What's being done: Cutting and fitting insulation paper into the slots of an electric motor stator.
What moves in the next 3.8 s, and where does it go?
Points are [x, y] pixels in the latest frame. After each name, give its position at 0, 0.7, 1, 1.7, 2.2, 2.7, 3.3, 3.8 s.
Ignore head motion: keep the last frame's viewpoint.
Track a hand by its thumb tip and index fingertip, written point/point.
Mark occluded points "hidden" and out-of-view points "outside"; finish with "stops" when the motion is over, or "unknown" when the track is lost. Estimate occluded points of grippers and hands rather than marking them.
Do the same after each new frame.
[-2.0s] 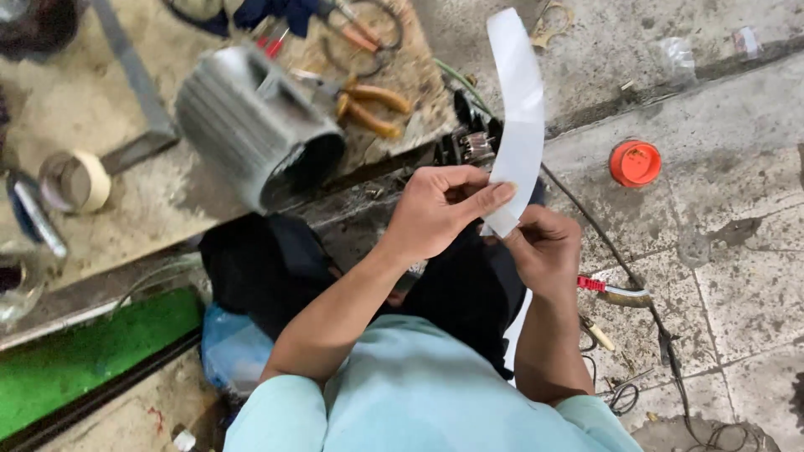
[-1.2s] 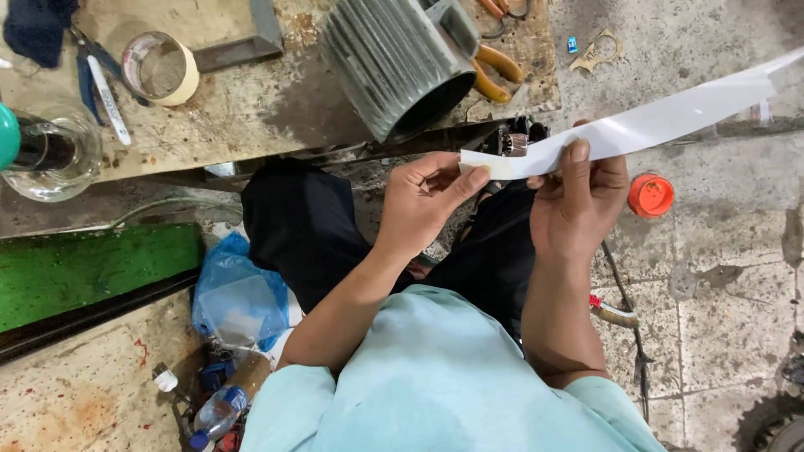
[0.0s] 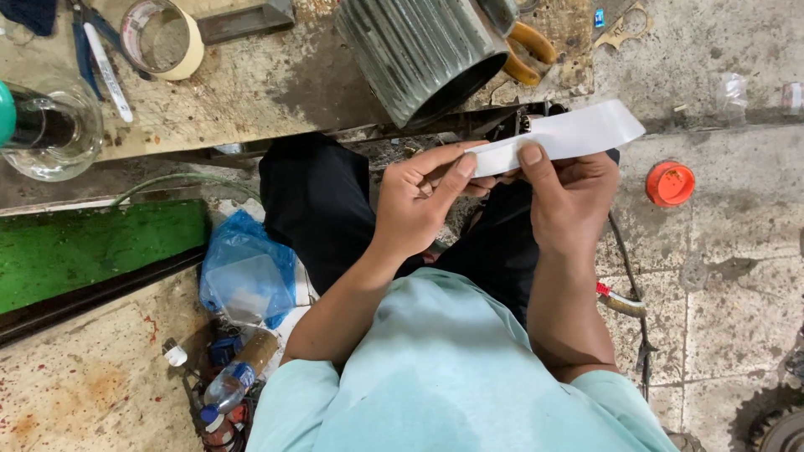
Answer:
long white insulation paper strip: [572, 134] [609, 133] [584, 143] [576, 143] [594, 136] [581, 145] [670, 160] [647, 159]
small white paper template: [492, 157] [514, 159] [511, 156] [509, 165] [508, 166] [509, 168] [561, 175] [555, 174]
left hand: [471, 164]/[484, 146] [497, 166]/[512, 161] [504, 172]/[518, 159] [488, 182]/[486, 163] [486, 176]/[485, 161] [487, 179]/[482, 163] [536, 189]/[533, 170] [530, 191]/[530, 173]
right hand: [527, 147]/[536, 145] [562, 151]/[545, 150] [526, 165]/[546, 147] [540, 158]/[555, 149] [542, 157]/[555, 151] [542, 162]/[557, 156] [596, 176]/[620, 161] [584, 170]/[619, 152]

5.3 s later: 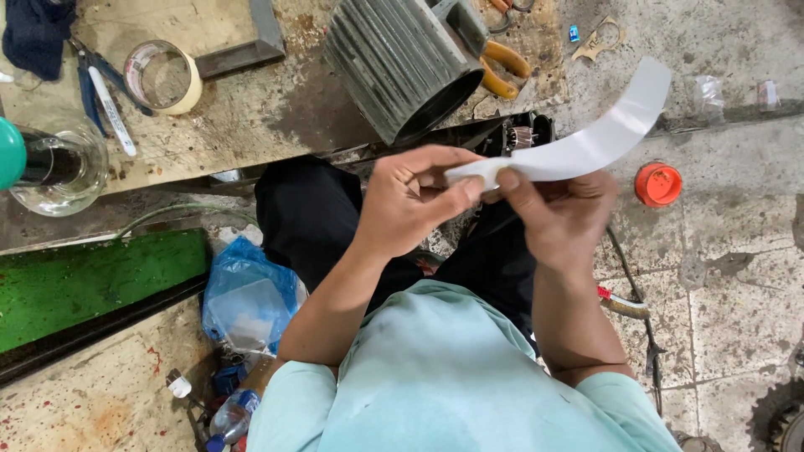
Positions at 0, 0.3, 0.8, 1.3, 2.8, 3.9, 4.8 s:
long white insulation paper strip: [584, 148] [541, 116] [506, 96] [520, 66] [508, 86] [498, 87] [505, 89]
large scissors with orange-wrapped handles: [502, 8] [502, 8] [578, 44] [639, 73] [473, 209] stops
small white paper template: [475, 173] [455, 160] [440, 146] [430, 124] [419, 148] [415, 148] [427, 167]
left hand: [478, 189]/[479, 164] [458, 173]/[460, 156] [446, 156]/[443, 130] [431, 141]/[430, 110] [423, 156]/[423, 136] [422, 154]/[419, 136] [437, 176]/[441, 157]
right hand: [491, 176]/[518, 155] [513, 164]/[509, 141] outside [629, 106]/[639, 112] [474, 234]/[464, 235] stops

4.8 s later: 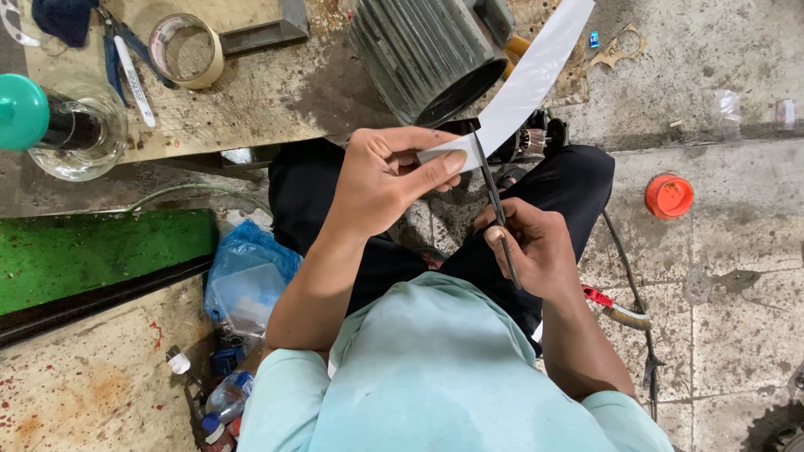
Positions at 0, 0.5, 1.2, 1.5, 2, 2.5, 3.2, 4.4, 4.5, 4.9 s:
long white insulation paper strip: [530, 82] [518, 101] [256, 37] [263, 59] [280, 66] stops
large scissors with orange-wrapped handles: [494, 198] [488, 224] [491, 227] [477, 226] [472, 190] [569, 149] [616, 155] [611, 169] [610, 174] [609, 180]
small white paper template: [447, 154] [438, 194] [282, 121] [291, 143] [319, 155] [501, 176] [507, 167] [503, 176] stops
small white insulation paper piece: hidden hidden [285, 123] [293, 146] [323, 157] [506, 174] [523, 163] [509, 173] [508, 171] [507, 178]
left hand: [457, 164]/[461, 145] [442, 214]/[470, 179] [293, 114]/[265, 60] [298, 137]/[288, 101] [354, 158]/[300, 110] [494, 176]/[496, 160] [493, 178]/[494, 153] [512, 178]/[505, 148] [509, 177]/[502, 147] [508, 187]/[502, 148]
right hand: [489, 225]/[478, 223] [488, 252]/[487, 251] [496, 258]/[493, 251] [476, 246]/[477, 244] [458, 221]/[460, 215] [510, 183]/[527, 177] [537, 170]/[554, 165] [532, 181]/[543, 174] [522, 183]/[541, 172] [532, 183]/[545, 175]

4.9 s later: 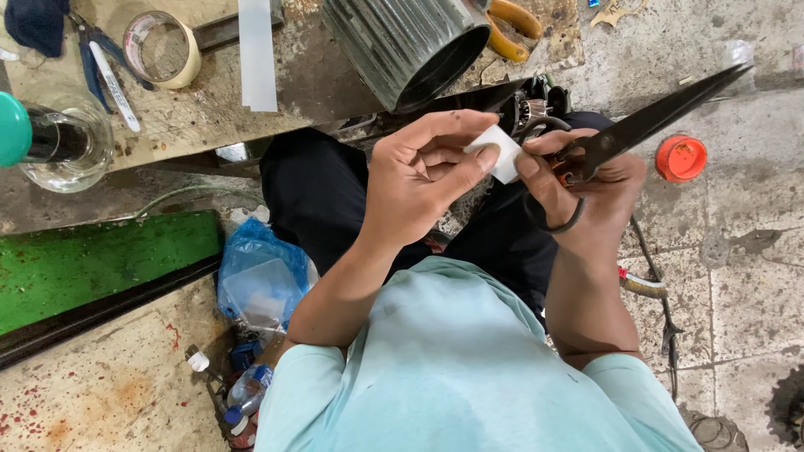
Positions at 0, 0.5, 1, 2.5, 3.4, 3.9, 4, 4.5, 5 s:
large scissors with orange-wrapped handles: [607, 144] [582, 116] [579, 96] [562, 100] [482, 163] stops
small white paper template: [494, 153] [491, 146] [499, 147] [491, 152] [426, 86] [424, 87] [424, 87] [427, 89] [432, 90]
small white insulation paper piece: [498, 152] [497, 146] [503, 143] [498, 148] [437, 78] [434, 79] [434, 79] [437, 81] [441, 83]
left hand: [497, 161]/[488, 120] [475, 156]/[479, 131] [476, 160]/[479, 130] [463, 169]/[466, 133] [415, 112]/[401, 75] [412, 113]/[401, 80] [412, 114]/[401, 80] [416, 116]/[405, 82] [421, 117]/[409, 84]
right hand: [526, 155]/[539, 145] [529, 153]/[540, 121] [515, 151]/[541, 128] [505, 158]/[534, 134] [473, 204]/[465, 191] [469, 201]/[461, 197] stops

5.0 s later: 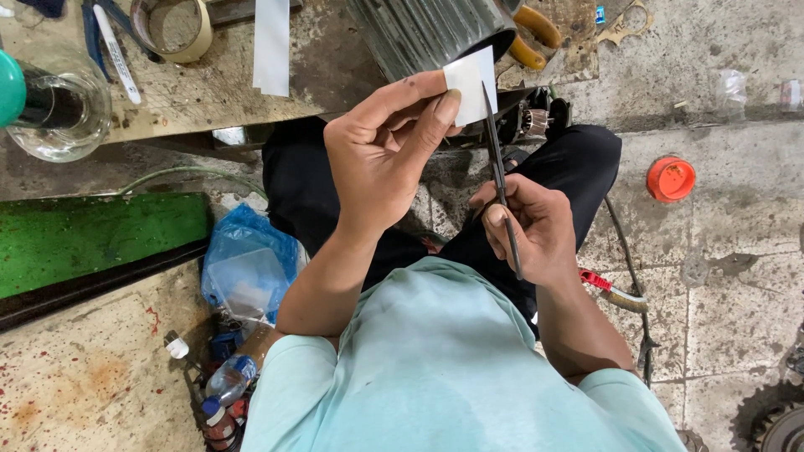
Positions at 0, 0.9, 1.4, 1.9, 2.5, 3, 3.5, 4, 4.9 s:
large scissors with orange-wrapped handles: [496, 163] [496, 164] [500, 165] [506, 163] [627, 98] [619, 105] outside outside outside
small white paper template: [465, 89] [465, 89] [477, 106] [486, 125] [505, 163] [506, 140] [428, 103] [477, 105] hidden
small white insulation paper piece: [475, 83] [477, 83] [485, 100] [492, 120] [510, 158] [510, 138] [411, 106] [468, 106] [474, 105]
left hand: [451, 115]/[442, 81] [450, 114]/[441, 79] [460, 130]/[453, 93] [467, 147]/[464, 112] [489, 176]/[497, 146] [492, 170]/[497, 141] [417, 128]/[410, 107] [473, 130]/[461, 118] [476, 131]/[466, 78]
right hand: [488, 207]/[477, 204] [484, 210]/[478, 205] [487, 205]/[477, 198] [487, 205]/[478, 195] [519, 158]/[559, 115] [519, 148]/[549, 120] outside [499, 102]/[508, 68] [512, 42]/[528, 14]

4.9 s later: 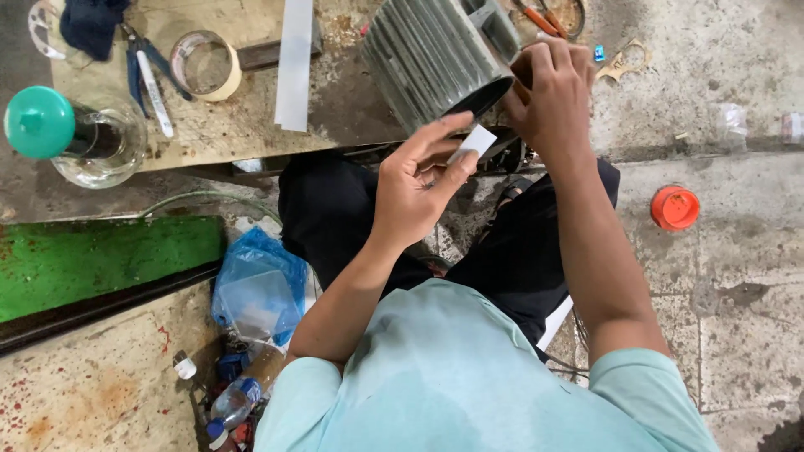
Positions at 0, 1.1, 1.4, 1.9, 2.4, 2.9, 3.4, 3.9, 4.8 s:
yellow-handled long-nose pliers: hidden [567, 33] [644, 64] [547, 155] [573, 164] [566, 184] [560, 193] [556, 191] [563, 194]
small white insulation paper piece: [474, 144] [480, 158] [482, 144] [501, 171] [494, 175] [509, 172] [512, 161] [507, 166] [514, 167]
left hand: [476, 167]/[466, 120] [473, 165]/[478, 142] [478, 159]/[478, 136] [504, 177]/[502, 163] [501, 177]/[502, 165] [504, 170]/[505, 155] [500, 171]/[508, 154] [500, 173]/[500, 162] [507, 165]/[513, 162]
right hand: [511, 85]/[525, 60] [598, 38]/[569, 52] [632, 71]/[615, 82] [541, 168]/[535, 131] [523, 164]/[504, 165] [515, 168]/[507, 168] [518, 160]/[516, 162] [511, 172]/[507, 173] [521, 168]/[516, 172]

